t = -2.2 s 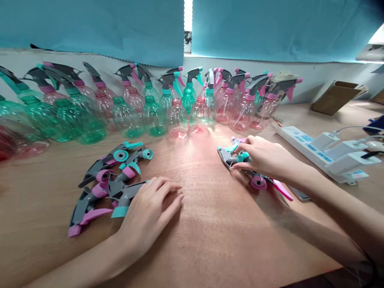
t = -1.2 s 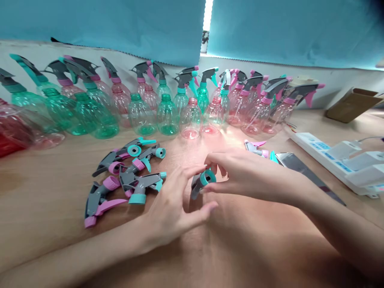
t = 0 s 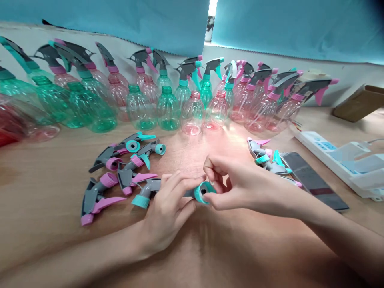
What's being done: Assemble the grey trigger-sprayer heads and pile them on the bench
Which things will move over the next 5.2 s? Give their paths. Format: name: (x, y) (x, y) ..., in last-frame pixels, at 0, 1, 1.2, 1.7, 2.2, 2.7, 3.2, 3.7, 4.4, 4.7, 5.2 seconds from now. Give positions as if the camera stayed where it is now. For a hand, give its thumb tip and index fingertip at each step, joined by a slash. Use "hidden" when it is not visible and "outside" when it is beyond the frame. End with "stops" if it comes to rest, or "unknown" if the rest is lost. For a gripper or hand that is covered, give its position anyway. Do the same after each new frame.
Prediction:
grey sprayer head with teal collar: (196, 193) (194, 192) (193, 191) (194, 192) (192, 191) (192, 190) (192, 190) (191, 193) (177, 192) (140, 166) (160, 156)
small white gasket ring: (205, 192) (204, 190) (207, 190) (220, 162) (204, 190) (203, 188) (202, 188) (195, 189) (186, 190) hidden hidden
left hand: (196, 195)/(206, 185) (193, 193)/(203, 186) (195, 191)/(202, 186) (201, 197)/(203, 184) (201, 195)/(202, 181) (202, 195)/(202, 181) (200, 195)/(203, 180) (195, 197)/(205, 188) (182, 195)/(186, 182) (157, 178)/(147, 152) (187, 178)/(188, 167)
right hand: (210, 201)/(219, 188) (216, 195)/(213, 192) (220, 200)/(217, 206) (234, 166)/(252, 161) (216, 183)/(223, 174) (217, 188)/(215, 185) (217, 190)/(207, 178) (215, 195)/(201, 175) (223, 207)/(211, 189) (221, 218)/(208, 194) (287, 178)/(273, 162)

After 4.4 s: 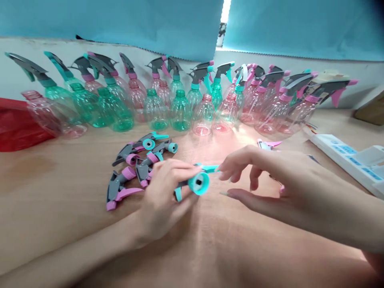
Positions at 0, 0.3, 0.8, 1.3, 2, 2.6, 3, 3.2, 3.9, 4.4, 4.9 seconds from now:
grey sprayer head with teal collar: (191, 182) (158, 159) (171, 152) stops
grey sprayer head with pink collar: (267, 146) (267, 146) (267, 146) (272, 144) (225, 161) (222, 159) (222, 188) (218, 205) (212, 187) (207, 179) (204, 179)
grey sprayer head with teal collar: (288, 162) (288, 162) (288, 162) (275, 161) (248, 179) (255, 168) (257, 158) stops
grey sprayer head with pink collar: (300, 187) (300, 187) (300, 187) (295, 189) (268, 204) (270, 186) (277, 175) stops
small white gasket ring: hidden hidden hidden hidden hidden hidden (227, 189) (223, 208) (217, 188) (212, 179) hidden
left hand: (195, 187)/(199, 174) (172, 171)/(163, 148) (199, 173)/(199, 163) (249, 168)/(245, 157) (229, 165)/(229, 148) (229, 175)/(228, 161) (235, 201)/(234, 183) (229, 214)/(226, 198) (214, 195)/(218, 183) (202, 183)/(216, 163) (203, 184)/(215, 162)
right hand: (234, 196)/(223, 180) (232, 206)/(220, 185) (297, 174)/(284, 160) (264, 172)/(260, 148) (245, 215)/(241, 166) (250, 192)/(248, 161) (256, 179)/(257, 171) (241, 204)/(246, 206) (229, 200)/(229, 185) (218, 188)/(227, 173) (208, 183)/(215, 171)

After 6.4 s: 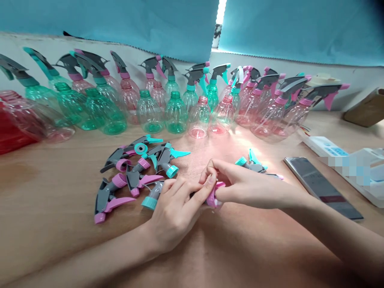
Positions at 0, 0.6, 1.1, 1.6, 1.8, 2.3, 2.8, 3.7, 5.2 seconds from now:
grey sprayer head with pink collar: (208, 194) (201, 192) (201, 196) (202, 197) (202, 197) (208, 213) (203, 203) (202, 201) (199, 195)
small white gasket ring: hidden hidden (212, 195) (219, 199) (226, 179) (213, 175) (216, 179) (213, 169) (210, 192)
left hand: (206, 198)/(213, 182) (205, 193)/(210, 181) (208, 199)/(208, 186) (212, 202)/(210, 188) (210, 205)/(211, 186) (212, 218)/(218, 200) (210, 210)/(214, 192) (206, 207)/(214, 189) (199, 200)/(208, 183)
right hand: (212, 199)/(214, 186) (220, 188)/(217, 179) (222, 199)/(218, 197) (224, 201)/(217, 204) (230, 181)/(229, 184) (220, 180)/(218, 185) (220, 182)/(213, 178) (214, 173)/(209, 169) (220, 187)/(221, 199)

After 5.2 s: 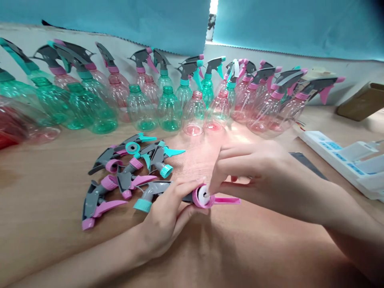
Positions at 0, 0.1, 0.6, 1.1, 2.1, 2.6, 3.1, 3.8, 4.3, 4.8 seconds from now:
grey sprayer head with pink collar: (194, 197) (194, 198) (194, 199) (195, 200) (194, 198) (192, 196) (193, 198) (101, 185) (111, 186) (116, 175)
small white gasket ring: (205, 194) (205, 198) (206, 196) (205, 198) (204, 196) hidden hidden (107, 180) (103, 192) hidden
left hand: (194, 202)/(203, 184) (196, 203)/(204, 186) (198, 206)/(205, 186) (198, 206)/(206, 188) (196, 204)/(203, 186) (196, 203)/(204, 186) (195, 203)/(203, 191) (116, 193)/(105, 167) (122, 195)/(123, 167) (126, 187)/(130, 163)
right hand: (215, 188)/(217, 202) (219, 186)/(221, 200) (222, 192)/(209, 181) (223, 205)/(197, 172) (213, 199)/(197, 175) (211, 200)/(206, 193) (213, 194)/(207, 193) (235, 199)/(230, 191) (265, 214)/(260, 193) (265, 189)/(251, 171)

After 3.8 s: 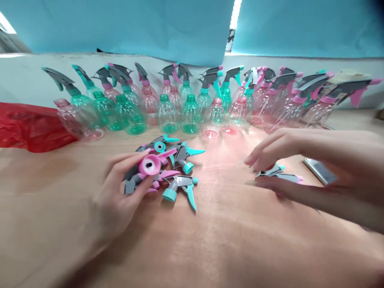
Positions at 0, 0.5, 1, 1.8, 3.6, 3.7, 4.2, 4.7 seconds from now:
grey sprayer head with pink collar: (142, 170) (145, 175) (150, 165) (200, 161) (193, 151) stops
grey sprayer head with teal collar: (271, 170) (271, 170) (271, 170) (271, 170) (231, 173) (222, 175) (215, 207) (229, 196)
small white gasket ring: (149, 166) (142, 177) hidden hidden hidden hidden hidden hidden
left hand: (154, 177)/(150, 155) (155, 182)/(156, 159) (159, 174)/(163, 155) (208, 177)/(213, 161) (170, 169)/(173, 164) (179, 180)/(183, 171) (223, 191)/(205, 183) (235, 195)/(236, 180)
right hand: (256, 182)/(252, 175) (283, 192)/(278, 176) (282, 174)/(270, 162) (274, 175)/(256, 154) (239, 182)/(230, 170) (233, 184)/(224, 174) (231, 195)/(229, 186) (250, 193)/(245, 190)

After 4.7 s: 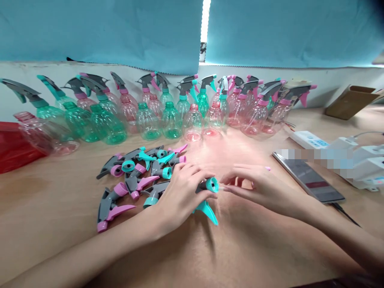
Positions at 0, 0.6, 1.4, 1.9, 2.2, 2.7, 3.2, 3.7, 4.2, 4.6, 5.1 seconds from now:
grey sprayer head with teal collar: (205, 194) (197, 196) (193, 175) (190, 173) (192, 173) (195, 175) (195, 178) (193, 177) (189, 175) (187, 175) (194, 189)
small white gasket ring: (214, 185) hidden hidden hidden hidden hidden hidden (199, 177) (199, 170) (206, 166) (210, 169)
left hand: (214, 193)/(215, 180) (199, 195)/(200, 187) (197, 175)/(198, 168) (197, 178)/(196, 166) (194, 174)/(197, 167) (194, 176)/(197, 173) (195, 181)/(197, 177) (195, 178)/(195, 174) (195, 178)/(198, 167) (196, 179)/(197, 168) (196, 192)/(208, 180)
right hand: (226, 189)/(222, 188) (200, 204)/(210, 184) (198, 166)/(200, 153) (193, 177)/(192, 157) (195, 182)/(193, 157) (199, 183)/(188, 161) (200, 186)/(191, 170) (201, 181)/(201, 172) (202, 174)/(194, 160) (208, 171)/(209, 166) (210, 169)/(210, 172)

